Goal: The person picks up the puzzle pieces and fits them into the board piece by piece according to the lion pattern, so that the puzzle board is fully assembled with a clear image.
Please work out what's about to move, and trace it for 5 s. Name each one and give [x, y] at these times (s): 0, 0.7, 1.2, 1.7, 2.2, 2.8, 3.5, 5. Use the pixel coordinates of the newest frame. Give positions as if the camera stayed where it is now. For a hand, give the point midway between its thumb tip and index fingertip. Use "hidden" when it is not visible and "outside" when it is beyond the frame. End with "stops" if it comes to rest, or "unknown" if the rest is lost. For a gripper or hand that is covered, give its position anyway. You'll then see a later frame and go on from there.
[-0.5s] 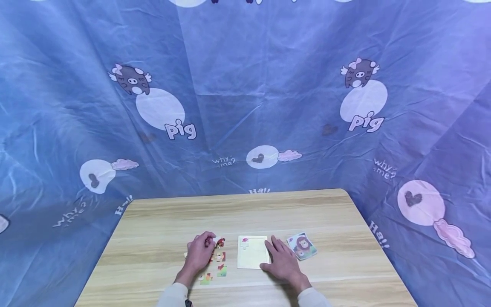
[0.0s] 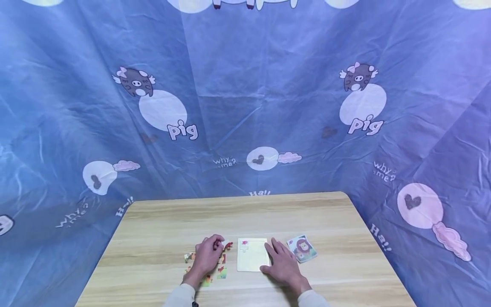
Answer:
white puzzle piece with red-brown mane patch: [227, 245] [234, 248] [245, 246] [251, 247] [255, 249] stops
left hand: [227, 246] [234, 248] [244, 247] [252, 247] [255, 249] stops

